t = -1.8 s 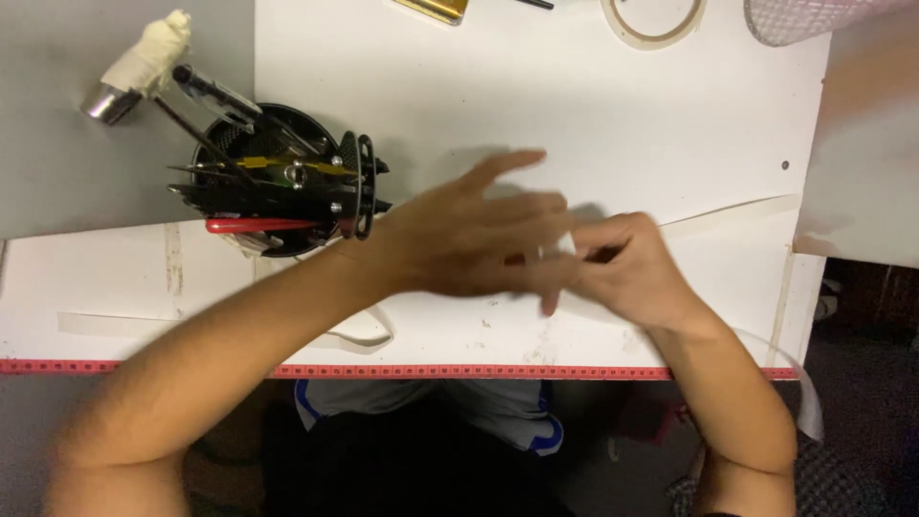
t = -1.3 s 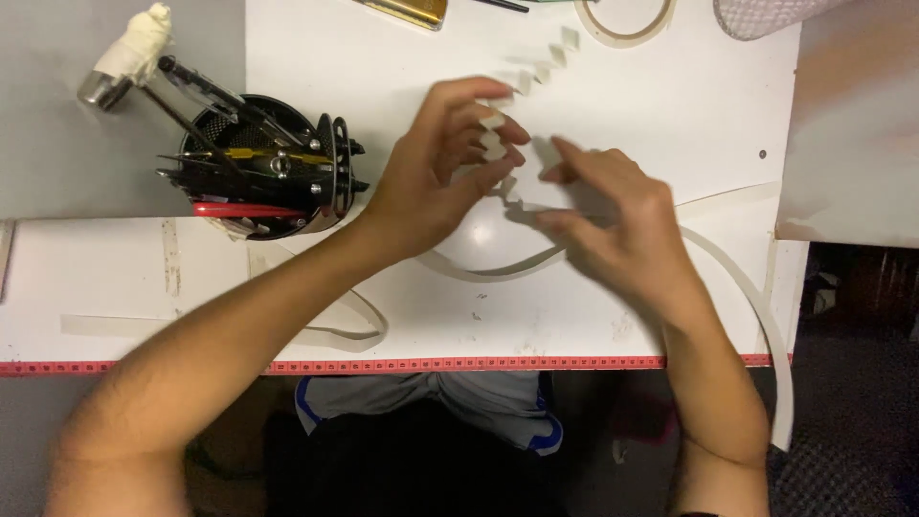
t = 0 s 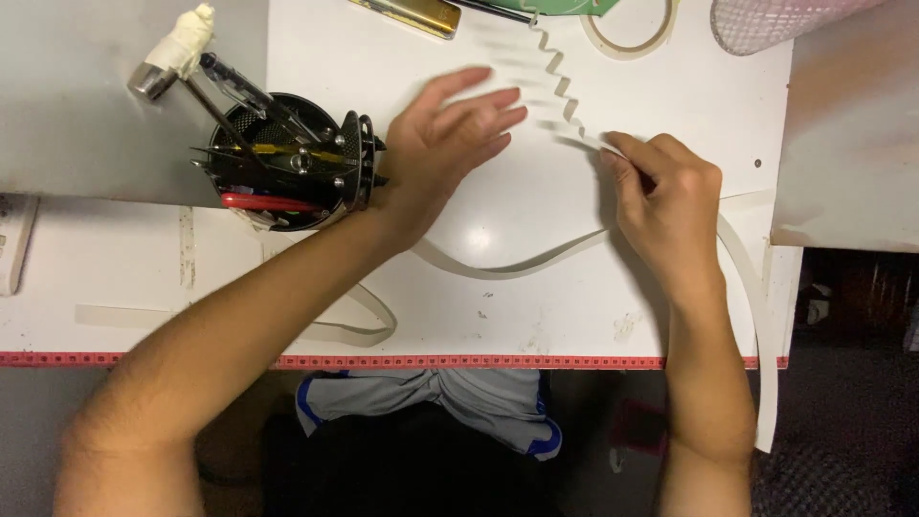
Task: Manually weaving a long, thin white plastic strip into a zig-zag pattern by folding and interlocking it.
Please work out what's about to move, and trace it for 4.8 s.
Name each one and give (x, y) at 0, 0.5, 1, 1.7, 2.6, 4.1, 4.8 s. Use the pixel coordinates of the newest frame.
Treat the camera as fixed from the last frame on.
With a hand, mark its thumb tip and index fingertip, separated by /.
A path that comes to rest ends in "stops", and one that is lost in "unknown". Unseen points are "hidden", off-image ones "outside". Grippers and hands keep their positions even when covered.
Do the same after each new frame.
white plastic strip with zig-zag folds: (595, 144) (519, 179) (509, 198) (514, 195) (520, 159) (544, 193) (537, 179)
left hand: (492, 111)/(489, 76) (510, 133)/(522, 115) (505, 151)/(514, 131) (512, 156)/(511, 82) (520, 183)/(537, 116) (526, 213)/(549, 195) (526, 200)/(543, 160)
right hand: (615, 150)/(606, 139) (544, 194)/(536, 174) (534, 199)/(529, 180) (550, 197)/(542, 183) (526, 164)/(522, 166) (530, 202)/(540, 213) (535, 184)/(536, 191)

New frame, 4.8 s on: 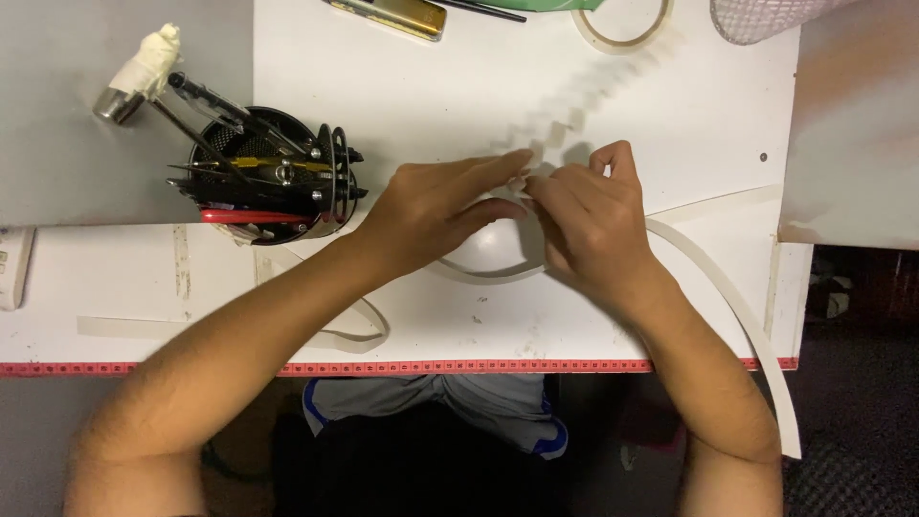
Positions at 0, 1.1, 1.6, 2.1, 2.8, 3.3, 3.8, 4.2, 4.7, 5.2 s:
white plastic strip with zig-zag folds: (526, 181) (524, 212) (525, 215) (523, 222) (540, 218) (539, 192) (531, 178) (524, 197) (520, 186) (528, 201)
left hand: (514, 203)/(528, 163) (519, 216)/(521, 221) (527, 222)/(507, 242) (519, 226)/(507, 252) (532, 219)/(529, 236) (525, 197)/(529, 183) (521, 197)/(523, 192) (495, 188)/(509, 184) (511, 199)/(512, 182) (514, 210)/(532, 205)
right hand: (525, 186)/(526, 194) (532, 211)/(528, 232) (525, 222)/(533, 243) (527, 224)/(529, 244) (578, 217)/(556, 250) (572, 177)/(552, 213) (563, 192)/(537, 204) (520, 195)/(543, 206) (552, 203)/(530, 203) (536, 195)/(528, 218)

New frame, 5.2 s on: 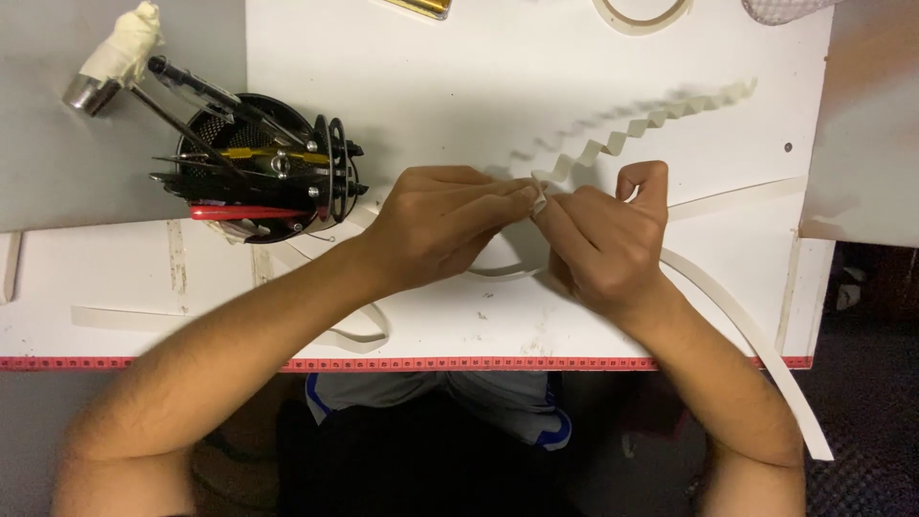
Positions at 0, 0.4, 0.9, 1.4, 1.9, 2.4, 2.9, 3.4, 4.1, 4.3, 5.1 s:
white plastic strip with zig-zag folds: (538, 197) (539, 205) (534, 212) (531, 214) (534, 204) (535, 213) (530, 204) (526, 214) (531, 220) (530, 221) (532, 168)
left hand: (524, 205)/(543, 201) (528, 214)/(535, 213) (523, 218)/(522, 227) (529, 218)/(530, 225) (527, 221)/(531, 244) (519, 207)/(509, 242) (524, 201)/(518, 206) (519, 210)/(513, 214) (508, 198)/(516, 216) (507, 212)/(510, 229) (525, 192)/(525, 174)
right hand: (548, 191)/(538, 213) (551, 188)/(544, 215) (562, 185)/(553, 221) (563, 195)/(544, 225) (569, 202)/(543, 233) (566, 202)/(555, 242) (545, 197)/(542, 222) (538, 196)/(542, 216) (544, 190)/(550, 218) (539, 190)/(550, 228) (558, 153)/(552, 180)

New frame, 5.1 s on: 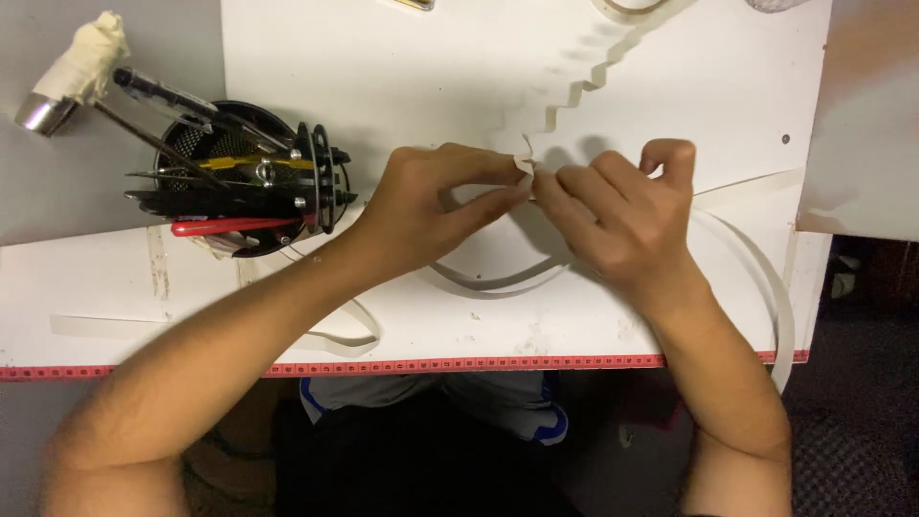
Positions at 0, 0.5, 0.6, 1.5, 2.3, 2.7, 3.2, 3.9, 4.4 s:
white plastic strip with zig-zag folds: (527, 171) (518, 147) (516, 157) (524, 174) (516, 183) (517, 183) (516, 186) (523, 194) (522, 190)
left hand: (520, 195)/(520, 177) (494, 137)/(500, 109) (503, 152)/(501, 124) (497, 181)/(526, 173) (512, 201)/(515, 191) (517, 196)/(516, 188) (515, 198)/(510, 189) (510, 210)/(519, 197) (504, 208)/(507, 203)
right hand: (554, 156)/(548, 183) (545, 159)/(543, 140) (529, 169)/(525, 149) (530, 184)/(527, 187) (522, 194)/(514, 204) (522, 188)/(519, 191) (522, 195)/(509, 201) (517, 189)/(512, 205) (533, 187)/(526, 204)

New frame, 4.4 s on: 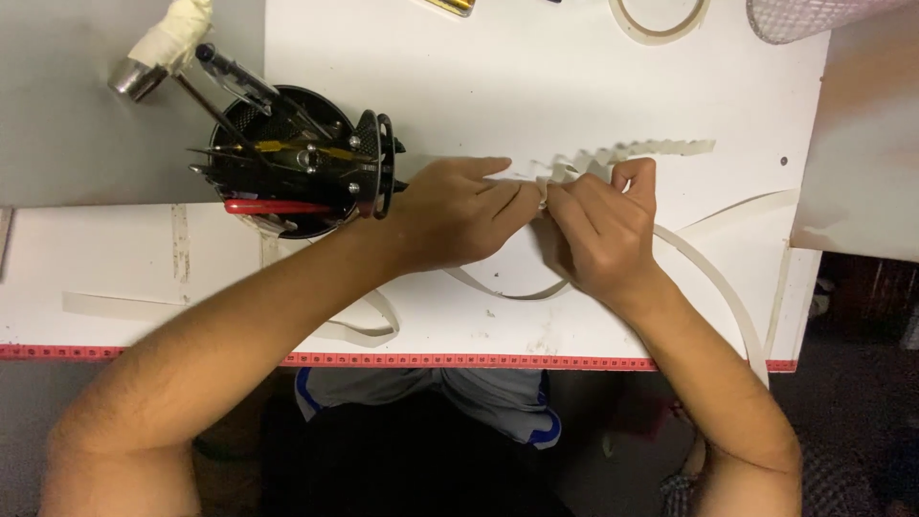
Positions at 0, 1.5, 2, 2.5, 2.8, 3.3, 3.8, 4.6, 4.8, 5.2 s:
white plastic strip with zig-zag folds: (543, 191) (559, 186) (559, 187) (557, 187) (553, 178) (530, 153) (513, 114) (537, 164) (554, 177) (544, 180)
left hand: (521, 208)/(525, 203) (534, 191)/(542, 192) (531, 184)/(544, 185) (551, 191)/(568, 152) (543, 180)/(553, 130) (523, 132)/(521, 96) (492, 113)/(474, 33) (521, 159)/(549, 145) (536, 187)/(555, 182) (541, 189)/(531, 198)
right hand: (557, 187)/(549, 204) (573, 188)/(559, 206) (583, 181)/(562, 193) (591, 173)/(560, 169) (571, 165)/(555, 176) (600, 149)/(569, 152) (608, 143)/(586, 136) (569, 170)/(563, 164) (566, 181)/(558, 173) (551, 184)/(545, 178)

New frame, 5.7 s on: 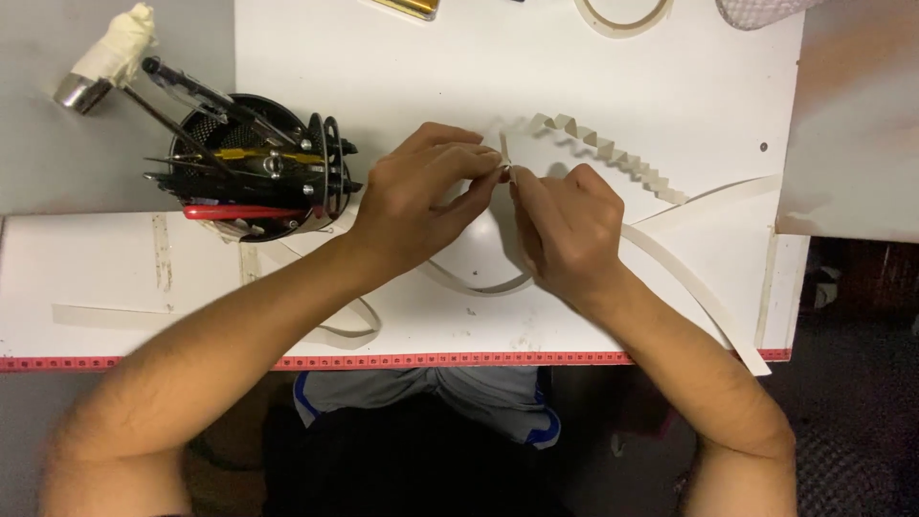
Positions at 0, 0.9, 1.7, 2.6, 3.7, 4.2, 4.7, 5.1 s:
white plastic strip with zig-zag folds: (507, 164) (522, 187) (515, 192) (518, 183) (514, 176) (512, 183) (512, 173) (482, 131)
left hand: (497, 165)/(498, 169) (497, 188)/(513, 203) (504, 196)/(499, 201) (513, 199)/(513, 209) (502, 185)/(512, 164) (505, 197)/(516, 161) (508, 188)/(514, 142) (470, 142)/(463, 78)
right hand: (521, 182)/(509, 178) (517, 187)/(520, 198) (498, 193)/(524, 200) (520, 195)/(516, 202) unknown

